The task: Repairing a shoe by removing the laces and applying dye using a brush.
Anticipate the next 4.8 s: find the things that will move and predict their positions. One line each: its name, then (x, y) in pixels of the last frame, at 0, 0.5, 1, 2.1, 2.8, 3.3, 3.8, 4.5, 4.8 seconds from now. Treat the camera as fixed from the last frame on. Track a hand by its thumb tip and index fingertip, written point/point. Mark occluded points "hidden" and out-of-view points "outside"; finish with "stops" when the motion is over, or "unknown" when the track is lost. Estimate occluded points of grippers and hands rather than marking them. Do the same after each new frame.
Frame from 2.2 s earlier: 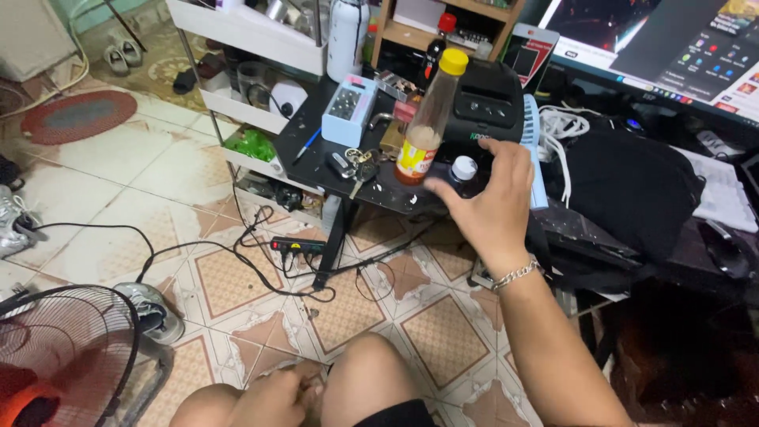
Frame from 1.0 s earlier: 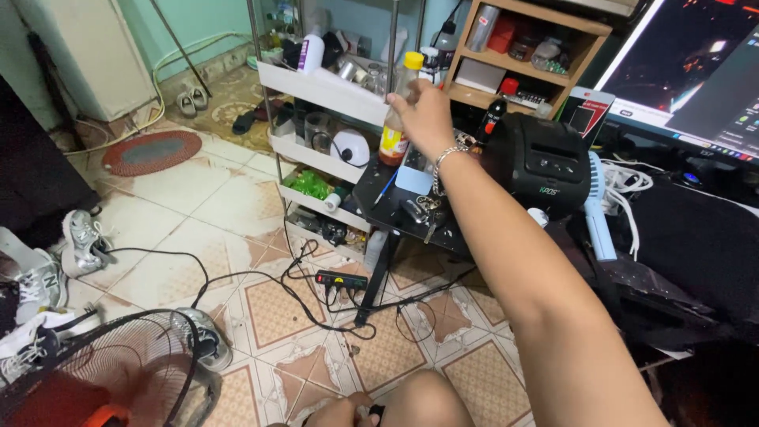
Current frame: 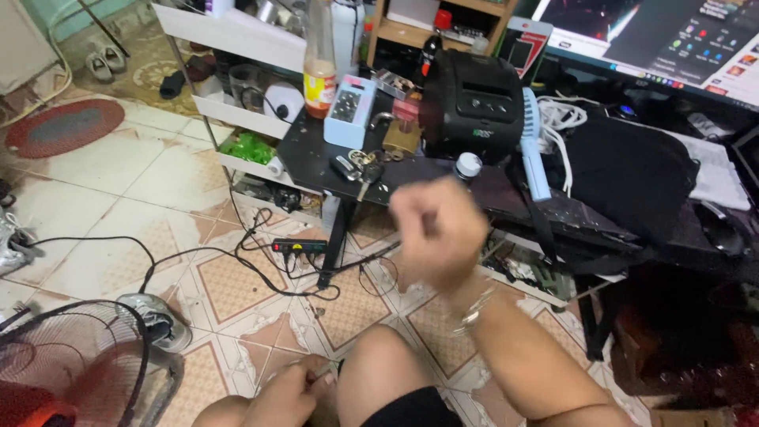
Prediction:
thin blue paintbrush: (419, 153) (468, 159) (473, 193) hidden (487, 283) (461, 305) (454, 309) stops
small dark dye bottle: (464, 177) (444, 176) (431, 214) (438, 280) (409, 274) (402, 279) (404, 276) stops
white dye bottle cap: (468, 164) (455, 159) (446, 198) (462, 276) (466, 266) (437, 285) (429, 286) stops
left hand: (329, 380)/(330, 369) (377, 305)/(375, 293) (449, 228)/(436, 193) (453, 305)/(460, 269) (423, 301)/(421, 258) (408, 300)/(413, 257) (394, 297)/(411, 252) (387, 299)/(411, 252) (388, 301)/(411, 251)
right hand: (394, 205)/(402, 199) (445, 168)/(461, 155) (443, 209)/(455, 190) (492, 277)/(448, 273) (466, 278)/(467, 235) (437, 300)/(460, 246) (427, 302)/(450, 255) (428, 304)/(450, 259) (427, 303)/(447, 261)

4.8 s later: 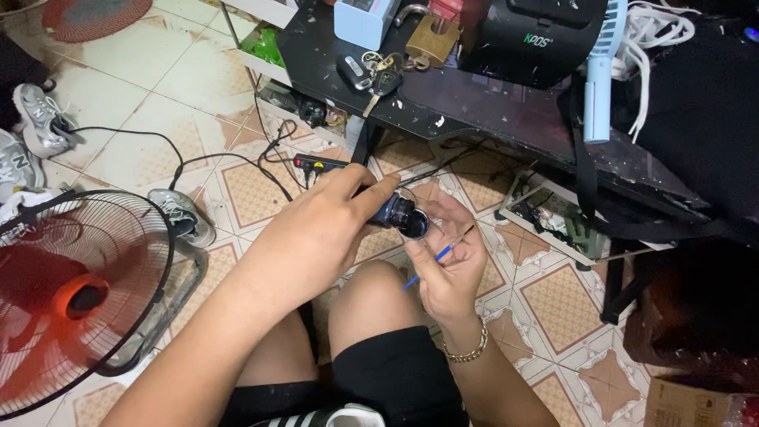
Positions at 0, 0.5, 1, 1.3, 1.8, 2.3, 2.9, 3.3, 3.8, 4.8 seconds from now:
thin blue paintbrush: (441, 254) (441, 253) (460, 226) (471, 187) (445, 165) (448, 171) (464, 303) (456, 306) (485, 377) (396, 339)
small dark dye bottle: (388, 210) (379, 207) (334, 139) (294, 56) (299, 38) (317, 128) stops
white dye bottle cap: (414, 224) (415, 221) (438, 188) (457, 149) (421, 123) (442, 130) stops
black unlaced sneaker with white stripes: (314, 419) (314, 419) (314, 419) (314, 419) (314, 419) (314, 419) (314, 419) outside outside outside
left hand: (355, 231)/(389, 178) (369, 233)/(388, 181) (365, 166)/(353, 127) (333, 87)/(315, 59) (328, 75)/(309, 54) (332, 83)/(276, 29) (223, 418)/(232, 390) outside outside/(317, 393) outside
right hand: (409, 242)/(441, 198) (412, 242)/(442, 196) (432, 207)/(465, 166) (449, 167)/(489, 135) (416, 142)/(454, 115) (414, 149)/(459, 119) (495, 281)/(483, 258) (455, 308)/(445, 285) (495, 350)/(492, 328) (427, 368)/(370, 341)

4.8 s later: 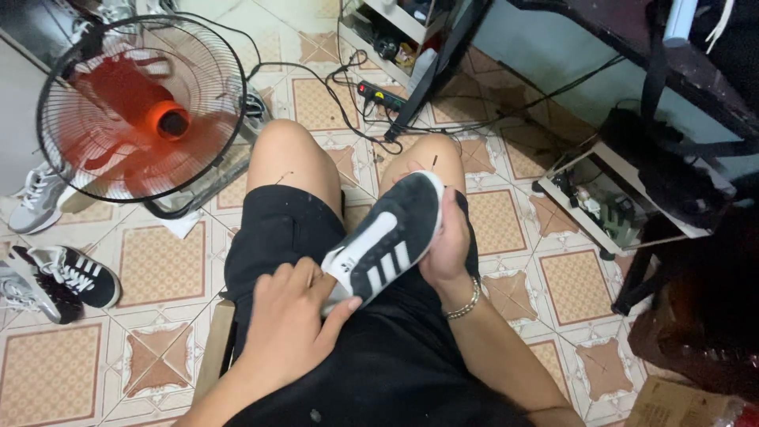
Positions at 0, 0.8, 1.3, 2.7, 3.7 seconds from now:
thin blue paintbrush: (434, 164) (411, 168) (396, 171) hidden (612, 140)
black unlaced sneaker with white stripes: (382, 241) (323, 232) (304, 230) (329, 118) (383, 245)
left hand: (354, 304)/(340, 287) (190, 261)/(324, 223) (192, 242)/(305, 208) (249, 137)/(323, 108) (329, 207)/(396, 219)
right hand: (454, 189)/(410, 168) (404, 155)/(346, 137) (392, 163)/(374, 151) unknown

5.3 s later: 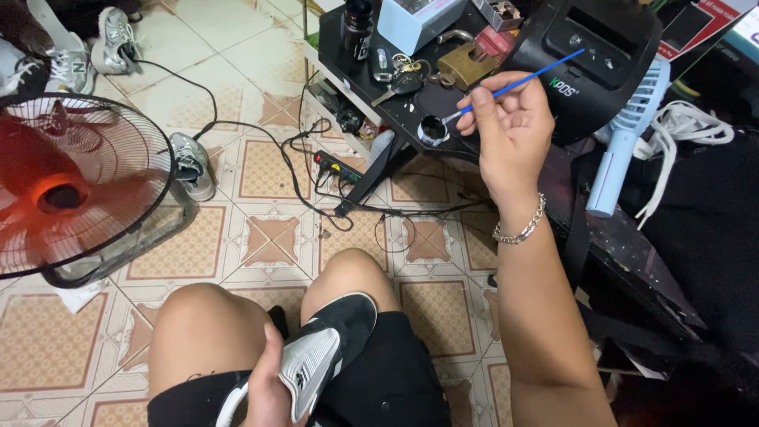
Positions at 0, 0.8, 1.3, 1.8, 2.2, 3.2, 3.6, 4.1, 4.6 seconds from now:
thin blue paintbrush: (512, 87) (468, 277) (414, 287) (411, 287) stops
black unlaced sneaker with white stripes: (318, 352) (321, 338) (320, 331) stops
left hand: (267, 389)/(324, 388) (271, 313)/(340, 313) (266, 303)/(339, 305) (266, 307)/(334, 305) stops
right hand: (477, 92)/(486, 85) (449, 270)/(460, 273) (397, 283)/(408, 280) (387, 285)/(400, 283) stops

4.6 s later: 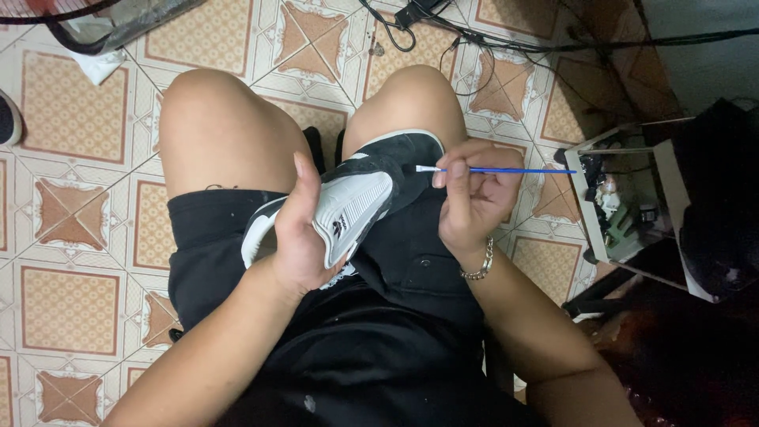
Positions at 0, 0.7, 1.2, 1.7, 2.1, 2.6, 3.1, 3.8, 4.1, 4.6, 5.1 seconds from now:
thin blue paintbrush: (491, 170) (492, 172) (495, 173) (696, 159) outside outside outside (518, 150) (495, 151) stops
black unlaced sneaker with white stripes: (357, 198) (358, 198) (358, 198) (350, 194) (347, 191) (349, 196) (349, 197) (359, 179) stops
left hand: (296, 158)/(380, 174) (294, 157)/(382, 173) (293, 156)/(382, 173) (284, 138)/(377, 164) (310, 116)/(380, 164) (303, 132)/(376, 162) (300, 132)/(373, 164) (302, 120)/(387, 156) stops
right hand: (455, 160)/(473, 160) (457, 162)/(474, 161) (456, 161)/(472, 162) (683, 134)/(703, 144) outside outside outside (504, 141)/(517, 136) (476, 143)/(487, 139) (466, 139)/(477, 138) (468, 140)/(476, 138)

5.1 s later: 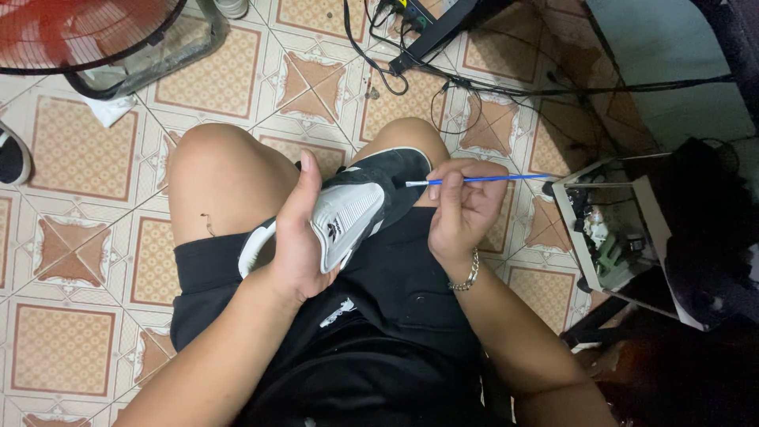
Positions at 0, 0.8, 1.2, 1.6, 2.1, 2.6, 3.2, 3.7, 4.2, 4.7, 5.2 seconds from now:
thin blue paintbrush: (477, 179) (479, 183) (479, 188) (479, 191) (479, 194) (480, 194) (589, 183) outside outside outside (600, 170)
black unlaced sneaker with white stripes: (352, 208) (352, 207) (353, 207) (353, 207) (353, 207) (353, 207) (348, 212) (342, 223) (343, 223) (342, 226) (353, 212)
left hand: (301, 156)/(379, 185) (300, 155)/(379, 186) (301, 156)/(377, 187) (298, 157)/(379, 184) (300, 158)/(378, 184) (299, 158)/(376, 184) (298, 163)/(375, 184) (297, 176)/(357, 195) (298, 177)/(359, 194) (298, 180)/(358, 198) (307, 167)/(379, 186)
right hand: (454, 172)/(462, 170) (452, 175)/(465, 173) (455, 178)/(468, 175) (451, 180)/(466, 179) (450, 184)/(465, 182) (455, 184)/(469, 182) (578, 170)/(584, 175) outside outside outside (576, 147)/(589, 156)

